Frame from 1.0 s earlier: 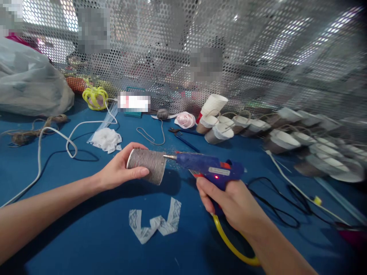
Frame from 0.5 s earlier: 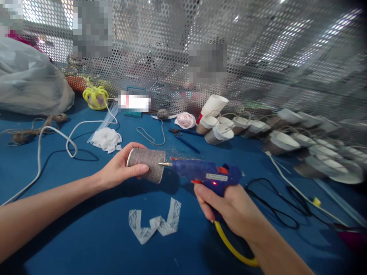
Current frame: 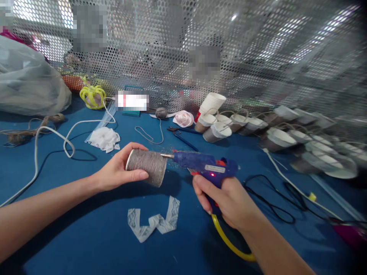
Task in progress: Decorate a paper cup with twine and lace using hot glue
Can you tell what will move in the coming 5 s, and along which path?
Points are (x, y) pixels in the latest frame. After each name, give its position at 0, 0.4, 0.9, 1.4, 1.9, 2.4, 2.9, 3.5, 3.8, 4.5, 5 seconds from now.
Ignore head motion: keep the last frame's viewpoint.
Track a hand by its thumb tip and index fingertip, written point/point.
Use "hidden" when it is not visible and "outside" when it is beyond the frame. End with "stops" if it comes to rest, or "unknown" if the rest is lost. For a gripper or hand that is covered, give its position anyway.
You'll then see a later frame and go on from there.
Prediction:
blue hot glue gun: (205, 167) (213, 167) (211, 169) (209, 166) (208, 174) (209, 167) (207, 174) (209, 167) (209, 174) (208, 164) (217, 151)
left hand: (149, 174)/(145, 154) (148, 170)/(143, 151) (148, 172)/(143, 150) (149, 176)/(145, 153) (149, 168)/(144, 152) (150, 175)/(145, 155) (148, 164)/(143, 154) (150, 179)/(145, 155) (148, 167)/(144, 155) (151, 183)/(145, 156) (151, 174)/(145, 158)
right hand: (192, 173)/(200, 192) (195, 175)/(205, 195) (195, 177)/(207, 199) (194, 174)/(204, 194) (191, 182)/(206, 207) (193, 175)/(201, 195) (191, 182)/(203, 207) (194, 175)/(202, 193) (193, 182)/(205, 206) (195, 171)/(199, 189) (207, 156)/(212, 162)

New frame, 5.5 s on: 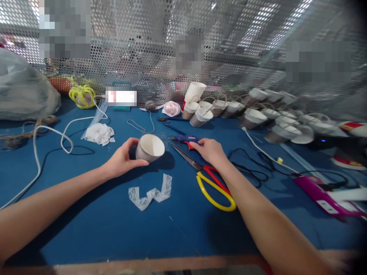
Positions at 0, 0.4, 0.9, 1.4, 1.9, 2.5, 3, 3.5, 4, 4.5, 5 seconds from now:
twine-wrapped paper cup: (150, 150) (146, 152) (145, 152) (145, 152) (145, 152) (144, 152) (145, 152) (146, 149) (149, 157) stops
white lace strip: (151, 195) (151, 195) (152, 207) (139, 183) (138, 170) (135, 159) (136, 156) (136, 153) (141, 166) (140, 165) (139, 161)
left hand: (148, 162)/(142, 145) (142, 167)/(136, 150) (165, 198)/(158, 191) (140, 180)/(130, 177) (137, 171)/(133, 172) (134, 159)/(128, 159) (135, 155)/(127, 156) (134, 152)/(126, 154) (135, 168)/(124, 168) (138, 166)/(127, 167) (136, 161)/(126, 163)
right hand: (190, 142)/(196, 148) (171, 195)/(169, 188) (161, 196)/(163, 198) (154, 182)/(155, 183) (154, 166)/(155, 171) (154, 161)/(157, 166) (154, 159)/(157, 164) (155, 160)/(158, 163) (162, 170)/(166, 173) (164, 170)/(168, 171) (162, 165)/(164, 167)

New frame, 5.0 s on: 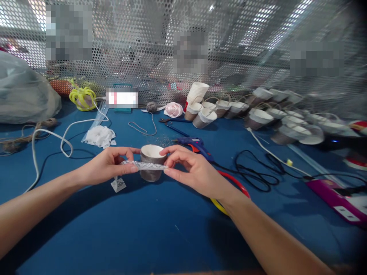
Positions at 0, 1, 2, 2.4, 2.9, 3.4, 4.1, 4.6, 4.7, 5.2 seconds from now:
twine-wrapped paper cup: (153, 163) (152, 165) (152, 165) (151, 175) (150, 183) (149, 194) (149, 183) (157, 187) (155, 189) (155, 194)
white lace strip: (142, 166) (140, 161) (143, 159) (145, 166) (144, 169) (146, 173) (150, 167) (148, 169) (149, 170) (150, 177)
left hand: (138, 166)/(127, 168) (139, 158)/(130, 161) (143, 156)/(133, 158) (143, 163)/(135, 163) (143, 168)/(133, 167) (143, 174)/(149, 177) (150, 169)/(146, 169) (145, 176)/(147, 157) (145, 173)/(147, 161) (146, 181)/(149, 174)
right hand: (166, 170)/(169, 173) (165, 162)/(167, 167) (166, 165)/(163, 164) (170, 170)/(169, 173) (171, 177)/(170, 179) (169, 180)/(170, 181) (159, 176)/(156, 167) (165, 178)/(165, 178) (166, 180)/(165, 179) (164, 185)/(163, 185)

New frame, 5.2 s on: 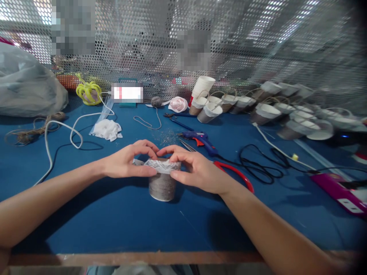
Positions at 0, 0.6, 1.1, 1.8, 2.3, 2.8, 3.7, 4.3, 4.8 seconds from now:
twine-wrapped paper cup: (163, 180) (162, 179) (163, 177) (162, 177) (162, 177) (161, 178) (159, 178) (157, 166) (156, 166)
white lace strip: (157, 166) (157, 166) (160, 162) (161, 163) (161, 163) (161, 163) (156, 163) (157, 152) (160, 152)
left hand: (153, 169)/(157, 163) (154, 177)/(152, 169) (151, 166)/(153, 166) (152, 163)/(150, 167) (149, 163)/(150, 168) (152, 163)/(154, 166) (157, 168)/(149, 158) (165, 172)/(158, 165) (163, 173)/(158, 162)
right hand: (171, 174)/(170, 173) (165, 169)/(171, 171) (165, 164)/(164, 164) (166, 168)/(165, 167) (165, 164)/(162, 165) (164, 171)/(163, 165) (165, 166)/(161, 166) (168, 158)/(167, 161) (168, 160)/(165, 157)

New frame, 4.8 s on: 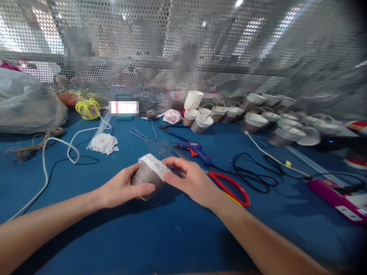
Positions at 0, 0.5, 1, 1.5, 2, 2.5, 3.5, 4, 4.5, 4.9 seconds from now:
twine-wrapped paper cup: (149, 178) (148, 178) (150, 171) (145, 176) (141, 166) (141, 166) (140, 165) stops
blue hot glue gun: (194, 149) (194, 149) (194, 149) (194, 149) (193, 149) (199, 137) (191, 164) stops
white lace strip: (153, 164) (154, 170) (166, 199) (154, 185) (151, 188) (148, 190) (147, 188) (146, 188) (147, 189) (146, 186)
left hand: (156, 186)/(152, 174) (149, 171)/(153, 166) (148, 233)/(164, 206) (154, 181)/(149, 169) (149, 178)/(144, 158) (148, 178)/(140, 158) (146, 176)/(139, 161) (147, 177)/(140, 161) (147, 178)/(139, 161) (146, 174)/(139, 160)
right hand: (160, 172)/(158, 169) (159, 181)/(166, 188) (163, 171)/(167, 177) (161, 186)/(162, 186) (195, 155)/(197, 156) (194, 151)/(196, 154) (181, 174)/(201, 188) (180, 173)/(193, 183) (181, 172)/(188, 183) (180, 174)/(185, 183)

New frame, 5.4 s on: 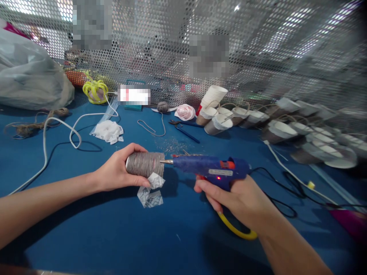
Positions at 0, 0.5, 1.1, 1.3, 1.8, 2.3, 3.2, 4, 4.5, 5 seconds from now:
right hand: (195, 178)/(198, 190) (197, 178)/(207, 200) (197, 175)/(216, 203) (197, 177)/(212, 203) (197, 178)/(208, 199) (196, 177)/(201, 192) (195, 182)/(201, 200) (196, 177)/(201, 194) stops

